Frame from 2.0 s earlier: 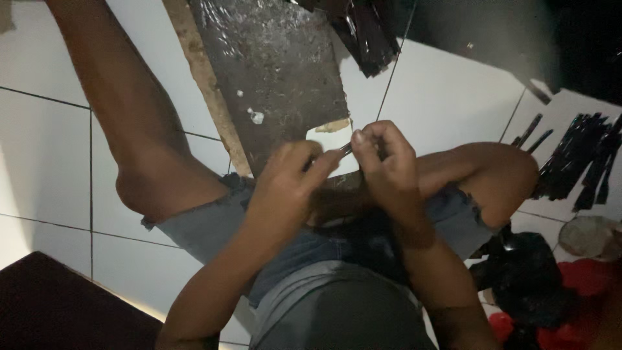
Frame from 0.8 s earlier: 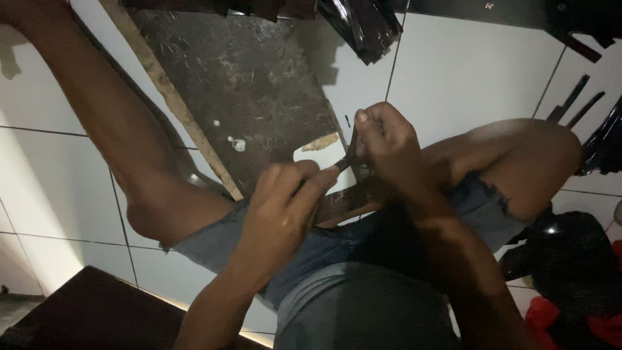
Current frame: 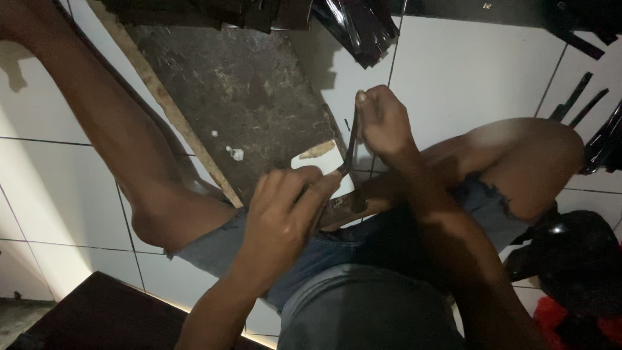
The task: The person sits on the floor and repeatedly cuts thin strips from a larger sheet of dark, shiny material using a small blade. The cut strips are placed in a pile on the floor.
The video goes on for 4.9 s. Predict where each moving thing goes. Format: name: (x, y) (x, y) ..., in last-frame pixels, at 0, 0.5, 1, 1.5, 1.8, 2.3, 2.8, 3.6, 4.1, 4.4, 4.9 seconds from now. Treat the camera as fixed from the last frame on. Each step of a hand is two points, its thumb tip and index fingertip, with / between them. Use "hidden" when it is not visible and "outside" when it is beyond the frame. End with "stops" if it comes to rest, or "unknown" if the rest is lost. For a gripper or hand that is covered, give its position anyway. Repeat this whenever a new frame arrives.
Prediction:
thin dark glossy strip: (353, 141) (344, 134) (459, 53) hidden hidden hidden hidden hidden hidden hidden hidden
left hand: (328, 198)/(336, 174) (327, 200)/(336, 177) (332, 211)/(344, 181) (328, 213)/(343, 186) (319, 211)/(333, 181) (315, 201)/(329, 175) (316, 201)/(326, 170) (317, 198)/(327, 169) (317, 199)/(328, 169) (324, 208)/(338, 179) (316, 209)/(328, 179)
right hand: (361, 94)/(359, 106) (351, 97)/(352, 98) (530, 12)/(522, 19) (377, 54)/(371, 46) (494, 45)/(529, 12) (535, 47)/(554, 14) (544, 57)/(536, 50) (534, 39)/(538, 13) (530, 41)/(533, 17) (529, 64)/(525, 49) (495, 51)/(494, 34)

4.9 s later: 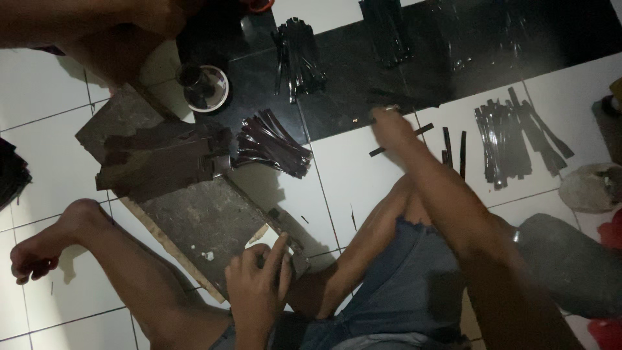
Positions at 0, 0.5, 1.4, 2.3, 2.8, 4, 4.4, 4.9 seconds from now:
thin dark glossy strip: (406, 137) (406, 137) (382, 152) (378, 133) hidden hidden hidden hidden
thin dark glossy strip: hidden hidden hidden hidden hidden hidden (396, 56) (358, 117)
left hand: (283, 263)/(281, 237) (284, 263)/(280, 239) (286, 262)/(283, 237) (284, 262)/(281, 235) (283, 271)/(284, 241) (284, 280)/(287, 252) (284, 274)/(284, 247) (283, 264)/(281, 238)
right hand: (377, 125)/(373, 117) (369, 114)/(362, 111) (397, 151)/(393, 146) (399, 145)/(397, 140) (321, 57)/(329, 46) (397, 60)/(395, 64) (405, 48)/(407, 46) (383, 123)/(386, 125)

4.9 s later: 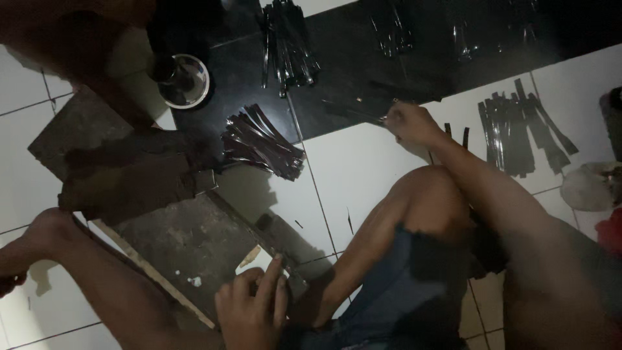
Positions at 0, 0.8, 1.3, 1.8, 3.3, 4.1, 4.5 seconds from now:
thin dark glossy strip: (358, 112) (354, 113) (350, 112) (360, 114) (342, 102) hidden hidden
left hand: (280, 286)/(277, 260) (278, 288)/(274, 262) (275, 284)/(272, 259) (275, 275)/(270, 250) (269, 273)/(266, 249) (267, 278)/(263, 255) (268, 278)/(263, 261)
right hand: (386, 120)/(389, 121) (376, 116)/(371, 112) (370, 117)/(362, 117) (395, 105)/(387, 97) (377, 109)/(361, 94) (361, 103)/(365, 77) (340, 181)/(319, 170)

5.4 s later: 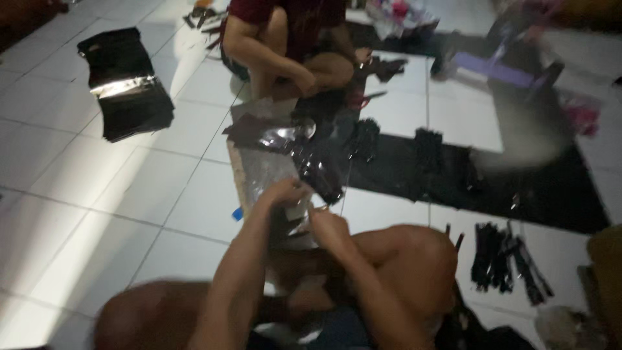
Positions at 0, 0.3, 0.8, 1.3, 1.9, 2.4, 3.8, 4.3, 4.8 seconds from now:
wide dark glossy strip: hidden hidden hidden hidden (270, 148) (291, 218) (297, 212) (293, 215) (292, 218)
flat metal blade: (302, 224) (315, 213) (327, 235) (325, 235) (324, 223) (322, 214) (337, 208) (338, 213) (338, 213)
left hand: (309, 192)/(307, 192) (287, 161)/(286, 156) (282, 170)/(284, 151) (271, 161)/(283, 151) (270, 163)/(275, 148) (294, 229)/(296, 209) (309, 223)/(315, 203) (309, 224)/(319, 211) (311, 222)/(314, 209)
right hand: (303, 229)/(312, 211) (314, 235)/(315, 215) (334, 260)/(331, 234) (330, 263)/(329, 236) (329, 265)/(329, 238) (329, 254)/(324, 223) (330, 242)/(334, 221) (431, 181)/(447, 171) (337, 217)/(335, 213)

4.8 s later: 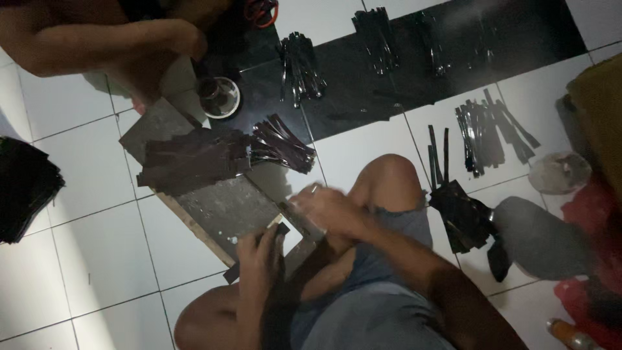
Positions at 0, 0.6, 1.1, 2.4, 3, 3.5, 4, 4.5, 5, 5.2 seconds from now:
right hand: (302, 208)/(297, 204) (288, 238)/(281, 227) (290, 232)/(284, 225) (377, 130)/(375, 127) (290, 234)/(283, 224) (289, 234)/(284, 224) (290, 235)/(285, 225) (289, 235)/(285, 226) (341, 156)/(342, 146) (369, 140)/(373, 123)

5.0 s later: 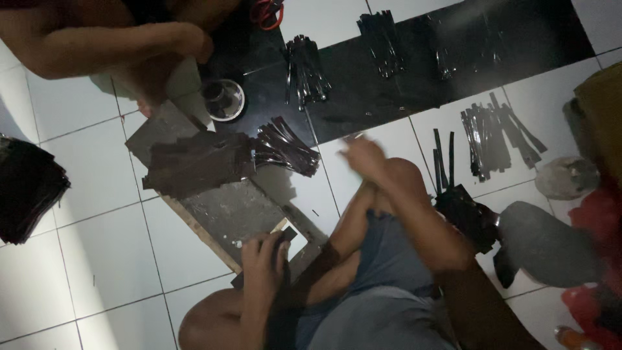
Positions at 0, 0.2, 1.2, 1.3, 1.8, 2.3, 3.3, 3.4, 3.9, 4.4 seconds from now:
wide dark glossy strip: (265, 257) (264, 257) (273, 253) (271, 252) (271, 261) (274, 254) (287, 240) (289, 239) (312, 218) (319, 213)
flat metal blade: (305, 226) (305, 226) (316, 213) hidden hidden hidden hidden hidden hidden hidden
left hand: (284, 247)/(277, 234) (284, 246)/(276, 233) (293, 240)/(286, 229) (295, 240)/(288, 229) (294, 247)/(289, 238) (292, 246)/(292, 234) (303, 226)/(299, 218) (301, 226)/(299, 217) (300, 231)/(303, 218) (304, 230)/(305, 216)
right hand: (340, 156)/(342, 145) (369, 139)/(373, 122) (313, 199)/(311, 196) (306, 224)/(299, 217) (305, 237)/(296, 229) (314, 222)/(301, 224) (309, 209)/(315, 210) (311, 208)/(316, 210) (318, 199)/(321, 205) (322, 189)/(327, 195)

